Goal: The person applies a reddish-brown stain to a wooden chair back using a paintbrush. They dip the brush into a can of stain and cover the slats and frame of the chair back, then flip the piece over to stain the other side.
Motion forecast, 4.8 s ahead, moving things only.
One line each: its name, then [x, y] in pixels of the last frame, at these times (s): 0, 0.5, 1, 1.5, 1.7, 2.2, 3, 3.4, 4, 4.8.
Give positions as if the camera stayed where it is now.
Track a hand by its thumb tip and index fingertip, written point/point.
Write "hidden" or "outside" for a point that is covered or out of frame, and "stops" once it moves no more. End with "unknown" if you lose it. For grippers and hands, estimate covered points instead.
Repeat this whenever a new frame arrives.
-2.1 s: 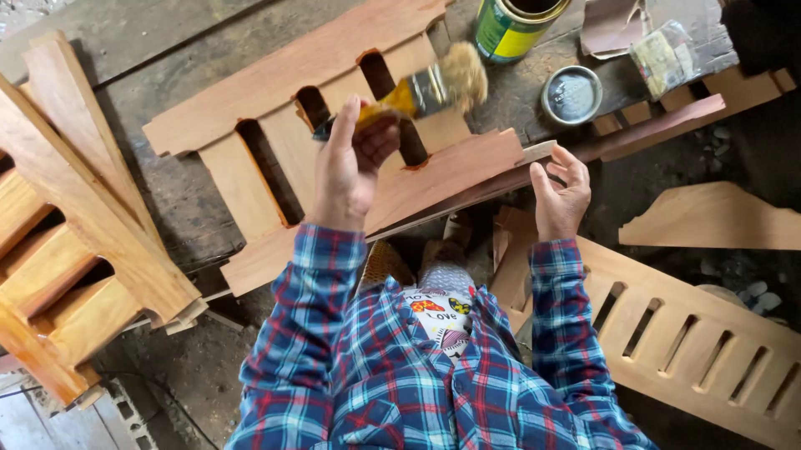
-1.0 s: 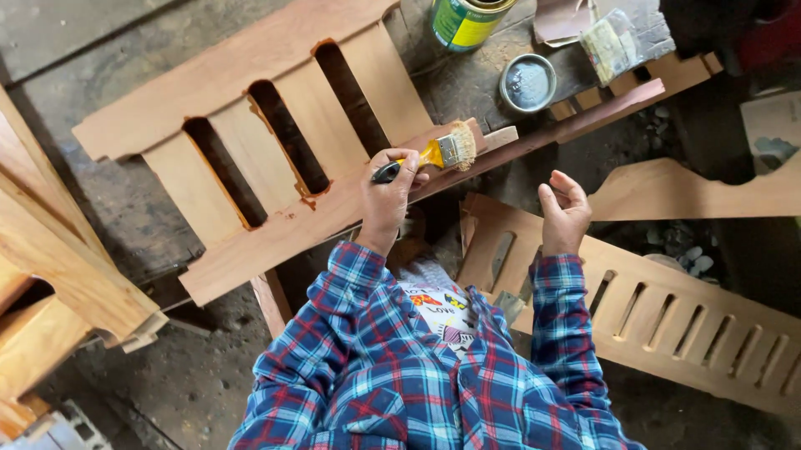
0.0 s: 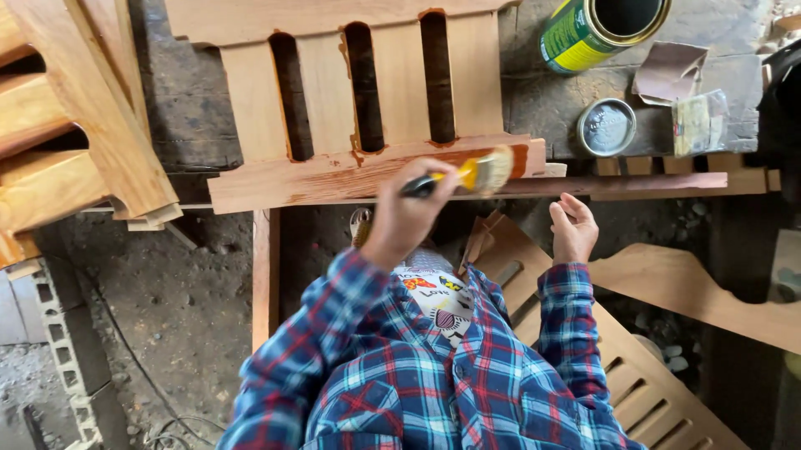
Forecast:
paintbrush with yellow and black handle: [463, 176] [288, 212] [480, 169] [294, 182] [194, 207] [336, 200] [211, 203] [335, 192] [224, 231] [184, 218]
left hand: [292, 203]/[286, 202] [272, 215]/[266, 215] [477, 169]/[471, 163] [283, 182]/[279, 183] [186, 210]/[182, 213] [351, 204]/[344, 205] [221, 203]/[219, 208] [348, 198]/[341, 194] [238, 240]/[236, 243] [181, 216]/[180, 220]
right hand: [555, 214]/[568, 204] [546, 220]/[557, 211] [540, 216]/[551, 205] [534, 216]/[543, 207] [527, 216]/[537, 207] [503, 213]/[513, 202] [487, 210]/[499, 201] [486, 230]/[494, 224] [483, 235]/[490, 230] [492, 247]/[501, 242]

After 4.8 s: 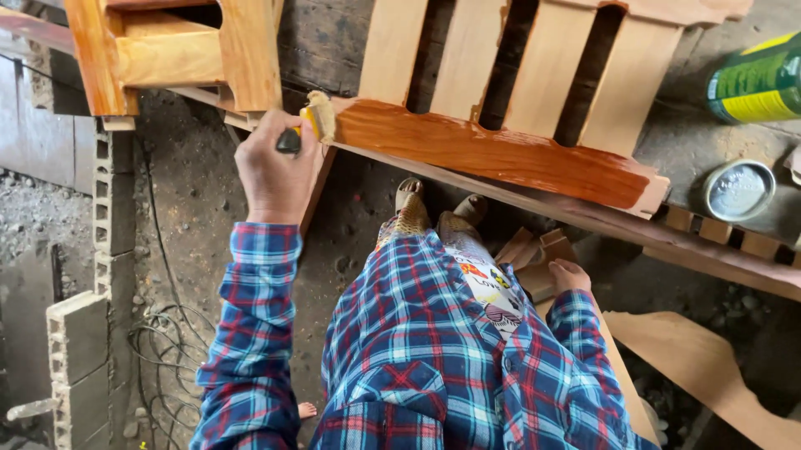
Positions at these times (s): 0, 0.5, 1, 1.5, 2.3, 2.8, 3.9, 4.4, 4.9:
paintbrush with yellow and black handle: [305, 126] [580, 162] [397, 118] [558, 169] [514, 140] [570, 192] [397, 120] [449, 65] [468, 26]
left hand: [303, 123]/[302, 127] [592, 168]/[588, 164] [387, 118]/[386, 116] [556, 180]/[556, 182] [504, 136]/[498, 135] [567, 197]/[568, 186] [409, 116]/[403, 119] [458, 78]/[449, 68] unknown
right hand: [545, 262]/[555, 260] [551, 273]/[560, 271] [534, 276]/[544, 275] [542, 269]/[548, 267] [542, 289]/[548, 288] [538, 292]/[546, 290] [491, 283]/[500, 282] [493, 300]/[497, 300] [477, 311]/[482, 311]

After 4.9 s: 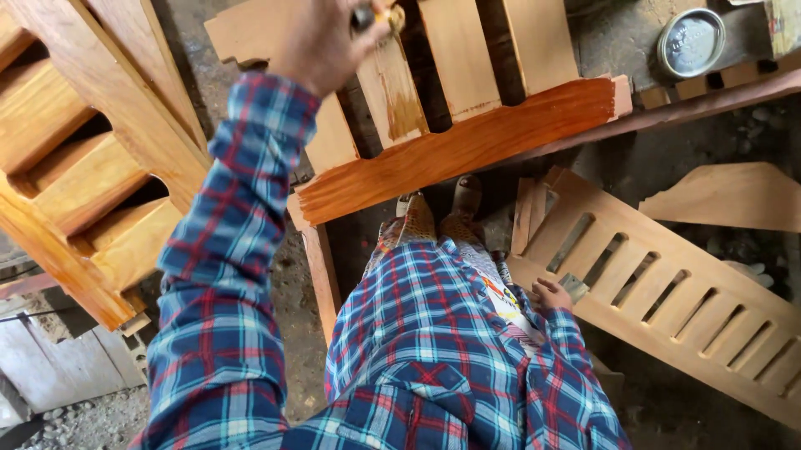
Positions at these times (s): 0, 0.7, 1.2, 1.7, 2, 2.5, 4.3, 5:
paintbrush with yellow and black handle: [380, 77] [373, 17] [481, 119] [592, 92] [479, 141] [355, 199] [295, 53] [290, 54]
right hand: [532, 281]/[535, 278] [517, 285]/[520, 281] [519, 269]/[525, 264] [538, 274]/[544, 272] [550, 260]/[554, 256] [539, 238]/[544, 231] [522, 260]/[524, 258] [522, 255]/[523, 253]

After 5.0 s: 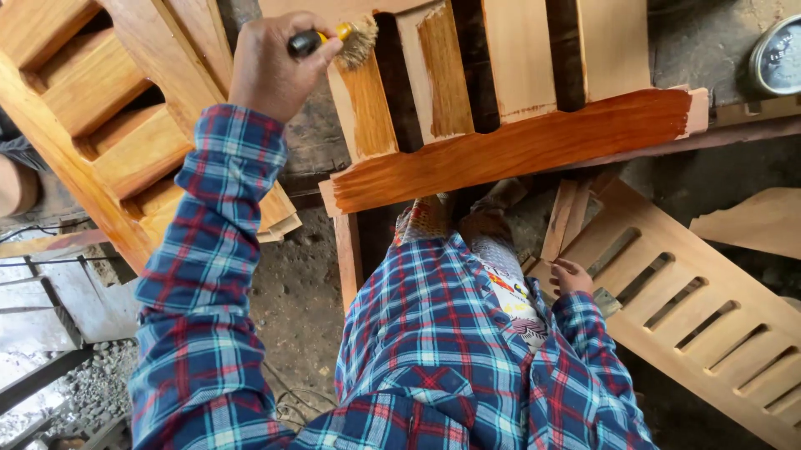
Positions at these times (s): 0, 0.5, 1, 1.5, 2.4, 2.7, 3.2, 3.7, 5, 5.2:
paintbrush with yellow and black handle: [334, 39] [359, 128] [329, 125] [329, 117] [328, 102] [336, 147] [329, 68] [334, 102] [394, 20] [405, 6]
left hand: [344, 46]/[337, 46] [360, 130]/[354, 131] [333, 120]/[326, 121] unknown

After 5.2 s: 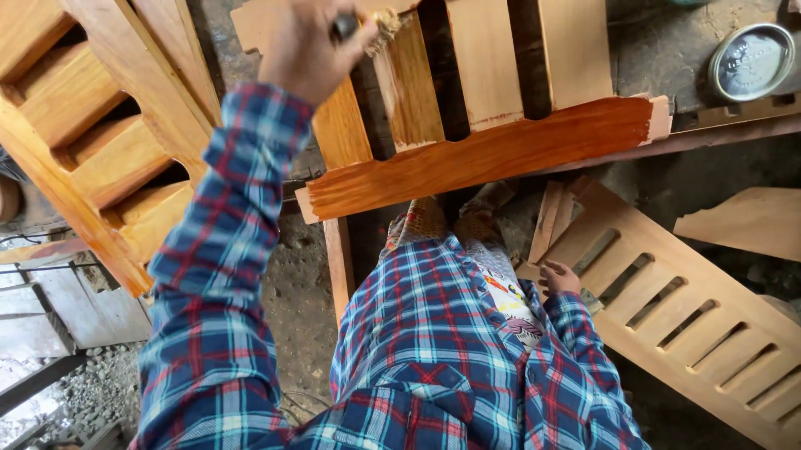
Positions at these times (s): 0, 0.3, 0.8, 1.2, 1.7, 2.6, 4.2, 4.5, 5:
paintbrush with yellow and black handle: [367, 26] [400, 145] [387, 21] [383, 31] [388, 44] [377, 70] hidden [513, 141] [517, 31]
left hand: [376, 45]/[366, 50] [403, 153]/[400, 155] [396, 35]/[386, 38] [384, 46]/[378, 49] [390, 57]/[383, 63] [383, 75]/[378, 88] unknown
right hand: [540, 266]/[544, 264] [540, 259]/[543, 256] [549, 258]/[553, 255] [549, 257]/[550, 253] [549, 256]/[551, 253] [544, 253]/[546, 249] [557, 268]/[558, 264] [551, 256]/[556, 251] [556, 257]/[561, 252]

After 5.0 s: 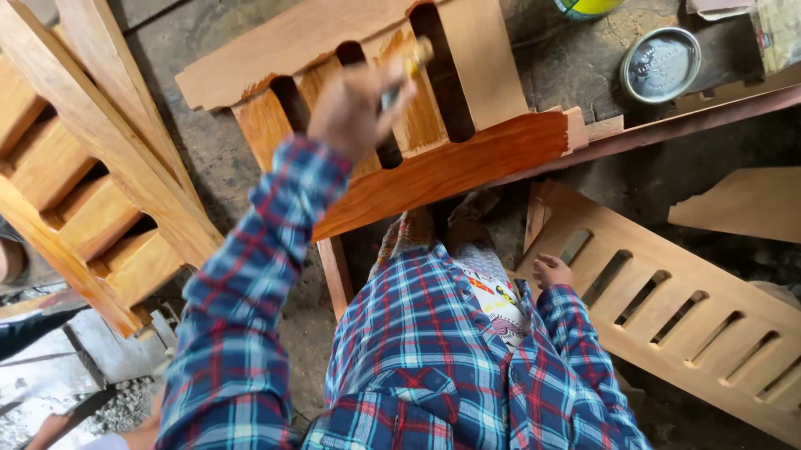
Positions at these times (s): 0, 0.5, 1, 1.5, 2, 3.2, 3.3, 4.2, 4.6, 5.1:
paintbrush with yellow and black handle: [405, 72] [401, 49] [393, 157] [400, 155] [416, 100] [404, 108] [427, 115] [353, 57] [386, 49] [391, 138]
left hand: [413, 96]/[406, 97] [400, 72]/[395, 83] [396, 184]/[397, 171] [402, 171]/[408, 173] [412, 94]/[403, 95] [408, 121]/[397, 118] [433, 123]/[420, 124] [368, 55]/[356, 51] [391, 61]/[384, 53] [397, 143]/[387, 146]
right hand: [533, 260]/[539, 254] [534, 252]/[535, 248] [527, 257]/[532, 252] [528, 244]/[533, 237] [542, 244]/[543, 241] [540, 238]/[542, 236] [541, 238]/[543, 236] [542, 242]/[543, 239] [542, 251]/[543, 246] [534, 242]/[538, 236]

